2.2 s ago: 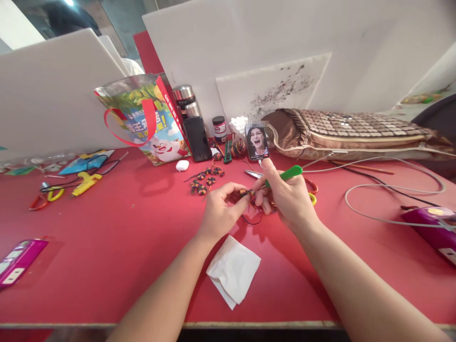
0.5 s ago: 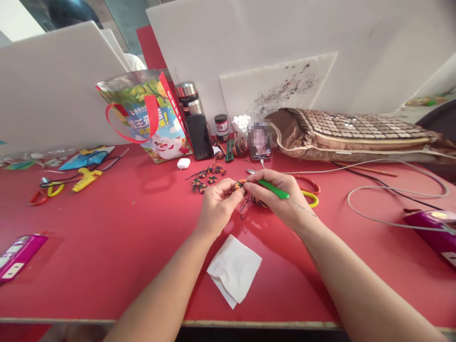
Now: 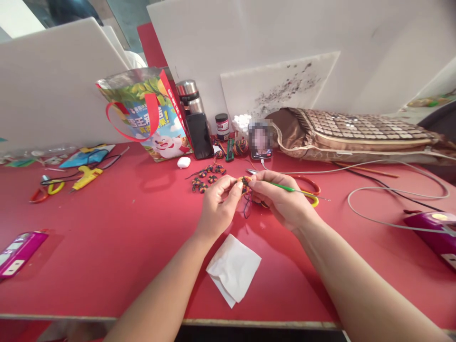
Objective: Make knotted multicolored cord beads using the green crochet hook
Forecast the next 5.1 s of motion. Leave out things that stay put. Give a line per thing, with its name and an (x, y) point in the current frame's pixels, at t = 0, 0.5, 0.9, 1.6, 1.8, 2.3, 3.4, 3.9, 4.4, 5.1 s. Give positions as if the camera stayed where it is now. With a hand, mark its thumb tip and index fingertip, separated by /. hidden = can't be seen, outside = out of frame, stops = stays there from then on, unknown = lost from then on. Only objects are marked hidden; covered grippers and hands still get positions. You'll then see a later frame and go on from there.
green-handled crochet hook: (281, 187) (274, 191) (270, 201) (291, 184) (294, 184) (269, 193) hidden hidden (271, 195) (275, 193)
multicolored cord knot with loose ends: (245, 184) (237, 184) (239, 187) (237, 181) (244, 182) (240, 196) (241, 196) (242, 199) (239, 202) (233, 196)
left hand: (245, 182)/(244, 192) (238, 182)/(247, 178) (238, 185)/(244, 185) (239, 176)/(238, 172) (252, 181)/(244, 178) (245, 193)/(244, 201) (242, 193)/(244, 194) (247, 197)/(244, 194) (239, 201)/(238, 197) (239, 195)/(240, 192)
right hand: (248, 181)/(252, 186) (243, 183)/(251, 196) (245, 195)/(252, 209) (261, 166)/(261, 182) (269, 161)/(264, 176) (243, 177)/(247, 195) unknown

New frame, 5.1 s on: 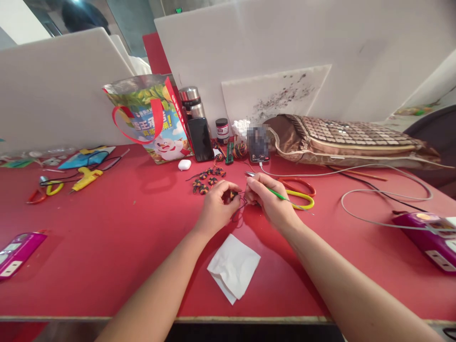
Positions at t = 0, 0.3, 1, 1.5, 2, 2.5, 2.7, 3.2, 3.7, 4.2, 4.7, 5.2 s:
green-handled crochet hook: (274, 193) (276, 192) (284, 191) (290, 191) (287, 192) (285, 192) (286, 190) (294, 193) (293, 196) (270, 210) (286, 201) (282, 203)
multicolored cord knot with loose ends: (234, 197) (236, 198) (241, 199) (242, 196) (244, 197) (243, 200) (243, 199) (242, 196) (238, 192) (231, 187) stops
left hand: (240, 196)/(240, 193) (243, 198)/(242, 199) (244, 198)/(247, 201) (248, 197)/(249, 196) (249, 196)/(247, 195) (249, 197)/(243, 198) (249, 197)/(244, 196) (249, 199)/(243, 191) (243, 190)/(240, 186) (235, 188)/(231, 187) (237, 187)/(232, 182) (239, 188)/(235, 184)
right hand: (247, 179)/(252, 196) (249, 177)/(254, 193) (253, 175)/(263, 192) (258, 173)/(267, 191) (255, 175)/(262, 192) (253, 176)/(262, 193) (255, 174)/(258, 188) (259, 174)/(261, 189) (256, 180)/(260, 196) (240, 199)/(245, 216) (257, 182)/(249, 189) (254, 186)/(250, 186)

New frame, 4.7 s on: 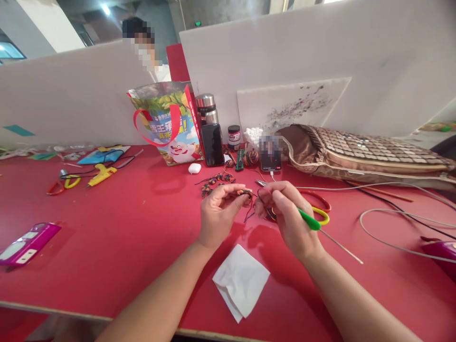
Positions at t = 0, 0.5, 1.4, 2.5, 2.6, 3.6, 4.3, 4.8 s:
green-handled crochet hook: (303, 216) (299, 218) (294, 215) (294, 212) (293, 212) (299, 212) stops

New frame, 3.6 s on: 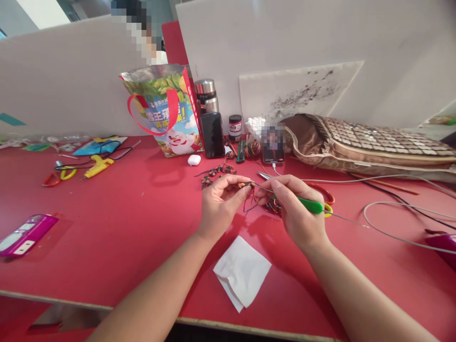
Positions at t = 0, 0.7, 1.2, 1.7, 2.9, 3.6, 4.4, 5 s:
green-handled crochet hook: (305, 203) (301, 205) (304, 203) (307, 195) (290, 195) (307, 205) (301, 206) (299, 208)
right hand: (273, 183)/(264, 188) (270, 182)/(261, 187) (272, 182)/(262, 186) (282, 174)/(269, 195) (262, 186)/(262, 182) (275, 187)/(265, 189) (270, 187)/(261, 189) (270, 192)/(258, 196)

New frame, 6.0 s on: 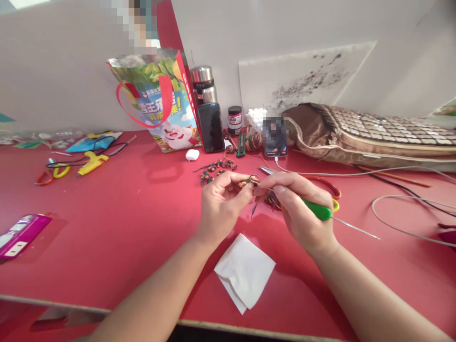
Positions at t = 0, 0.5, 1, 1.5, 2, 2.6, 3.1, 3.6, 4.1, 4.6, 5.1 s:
green-handled crochet hook: (309, 206) (309, 207) (305, 213) (301, 213) (292, 218) (299, 201) (289, 214) (272, 204) (265, 203) (266, 212) (274, 232)
multicolored cord knot with loose ends: (249, 183) (249, 184) (248, 186) (248, 187) (246, 184) (248, 183) (248, 183) (244, 181) (242, 179) (248, 186) (262, 195)
left hand: (256, 184)/(253, 182) (256, 185)/(253, 185) (254, 187)/(253, 187) (252, 187)/(254, 187) (256, 183)/(251, 186) (255, 184)/(252, 184) (256, 184)/(256, 184) (248, 179)/(250, 183) (248, 178)/(245, 180) (254, 186)/(249, 190) (265, 199)/(264, 203)
right hand: (276, 187)/(262, 188) (274, 187)/(260, 189) (272, 191)/(255, 196) (270, 191)/(257, 197) (265, 195)/(252, 199) (267, 182)/(260, 187) (259, 193)/(259, 185) (256, 198)/(258, 186) (252, 197)/(255, 171) (270, 180)/(260, 182) (265, 185)/(261, 184)

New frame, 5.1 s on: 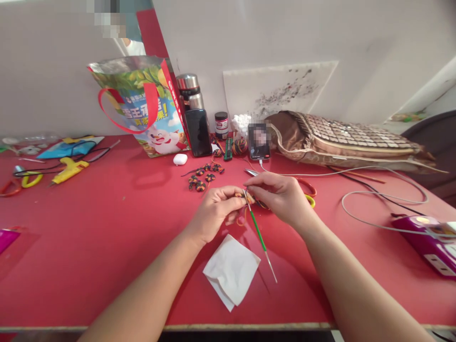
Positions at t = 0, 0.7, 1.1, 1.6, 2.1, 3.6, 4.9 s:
green-handled crochet hook: (258, 231) (259, 235) (246, 216) (258, 213) (269, 198) (276, 202) (280, 197)
multicolored cord knot with loose ends: (247, 198) (246, 199) (231, 189) (229, 186) (231, 185) (226, 183) (230, 193)
left hand: (249, 201)/(249, 204) (250, 203)/(247, 210) (238, 188)/(237, 194) (238, 186)/(236, 193) (239, 184)/(238, 191) (234, 181)/(235, 184) (234, 194)/(235, 202)
right hand: (250, 188)/(245, 187) (254, 194)/(242, 197) (245, 205)/(238, 194) (240, 200)/(239, 197) (252, 182)/(247, 198) (251, 189)/(241, 193) (253, 190)/(254, 206)

